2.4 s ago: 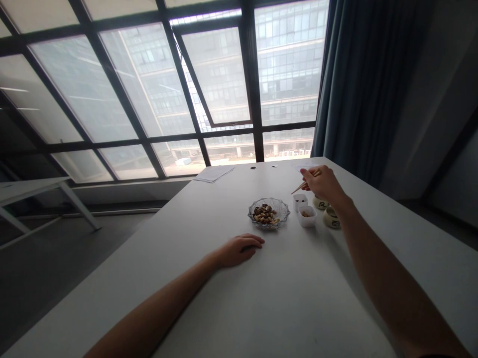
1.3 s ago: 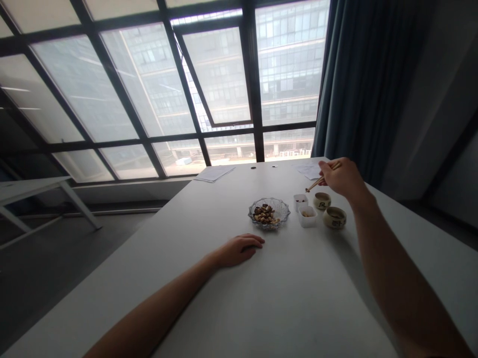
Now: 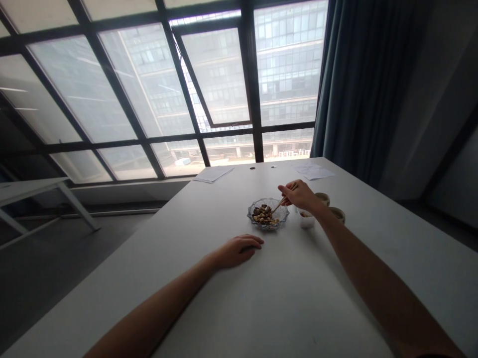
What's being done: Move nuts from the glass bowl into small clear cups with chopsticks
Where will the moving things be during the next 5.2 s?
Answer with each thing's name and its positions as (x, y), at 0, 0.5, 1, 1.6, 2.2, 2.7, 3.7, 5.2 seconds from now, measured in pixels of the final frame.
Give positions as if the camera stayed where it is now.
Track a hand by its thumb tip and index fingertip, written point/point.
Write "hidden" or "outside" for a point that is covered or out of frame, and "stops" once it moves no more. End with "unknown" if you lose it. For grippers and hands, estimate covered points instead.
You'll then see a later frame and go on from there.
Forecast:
pair of wooden chopsticks: (283, 200) (283, 202) (284, 200) (284, 203) (312, 182) (315, 181) (284, 201) (303, 185)
right hand: (274, 188)/(282, 197) (272, 193)/(281, 199) (278, 188)/(283, 197) (275, 192)/(283, 200) (305, 173)/(308, 183) (309, 167)/(312, 176) (277, 187)/(283, 200) (294, 173)/(299, 184)

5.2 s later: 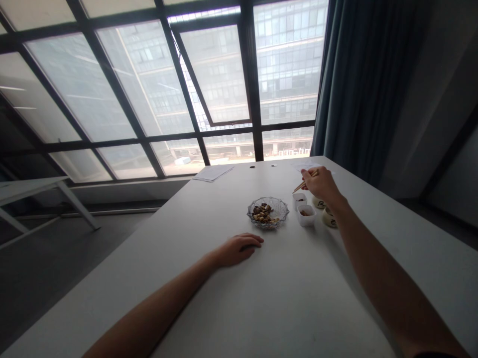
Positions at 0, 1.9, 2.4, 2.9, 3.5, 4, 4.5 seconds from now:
pair of wooden chopsticks: (305, 182) (304, 181) (298, 185) (283, 198) (285, 195) (295, 187) (292, 191)
right hand: (296, 171)/(301, 181) (297, 167)/(300, 180) (292, 172)/(296, 183) (275, 189)/(281, 198) (279, 181)/(284, 193) (290, 174)/(293, 187) (287, 177)/(289, 189)

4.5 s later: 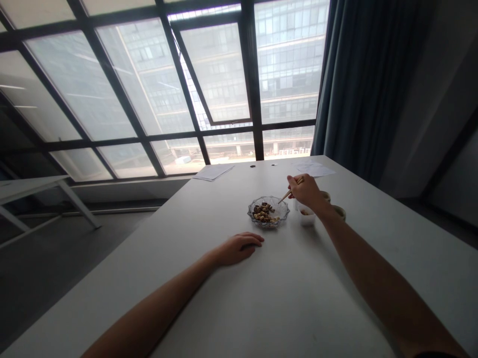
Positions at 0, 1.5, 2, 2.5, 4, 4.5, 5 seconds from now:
pair of wooden chopsticks: (291, 191) (285, 196) (286, 194) (310, 180) (311, 180) (293, 188) (281, 200)
right hand: (285, 177)/(288, 190) (276, 186)/(282, 195) (279, 178)/(285, 193) (303, 165)/(305, 177) (306, 165)/(308, 177) (287, 173)/(291, 186) (274, 189)/(279, 199)

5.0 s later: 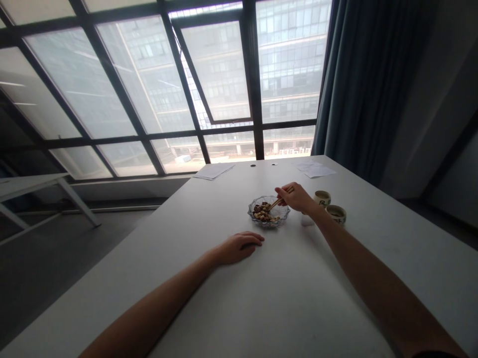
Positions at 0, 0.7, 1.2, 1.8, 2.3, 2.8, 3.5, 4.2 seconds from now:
pair of wooden chopsticks: (279, 201) (281, 196) (283, 193) (281, 195) (310, 189) (287, 190) (279, 200) (278, 199)

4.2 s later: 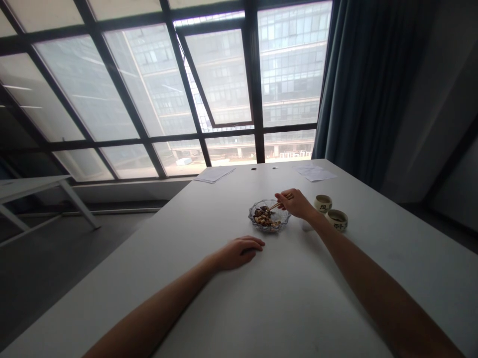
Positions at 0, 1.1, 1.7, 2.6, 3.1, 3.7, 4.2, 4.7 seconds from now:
pair of wooden chopsticks: (279, 203) (309, 187) (282, 204) (310, 185) (282, 201) (286, 198) (309, 185) (286, 199)
right hand: (272, 195)/(278, 205) (299, 173)/(305, 182) (276, 195)/(282, 207) (304, 170)/(308, 182) (275, 195)/(281, 202) (281, 186)/(283, 198) (302, 172)/(305, 183) (279, 185)/(285, 195)

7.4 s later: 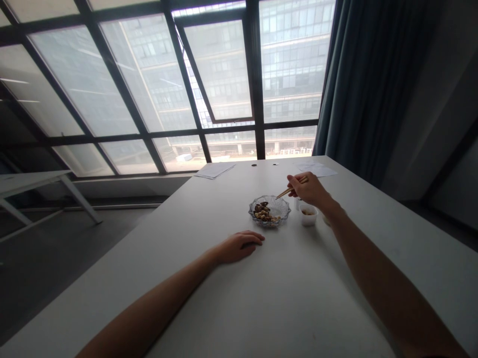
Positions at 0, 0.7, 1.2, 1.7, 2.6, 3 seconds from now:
pair of wooden chopsticks: (291, 188) (283, 199) (303, 182) (308, 181) (286, 195) (288, 192)
right hand: (285, 177)/(287, 188) (276, 188)/(281, 198) (298, 169)/(300, 182) (300, 170)/(303, 180) (278, 189)/(285, 200) (280, 184)/(285, 195)

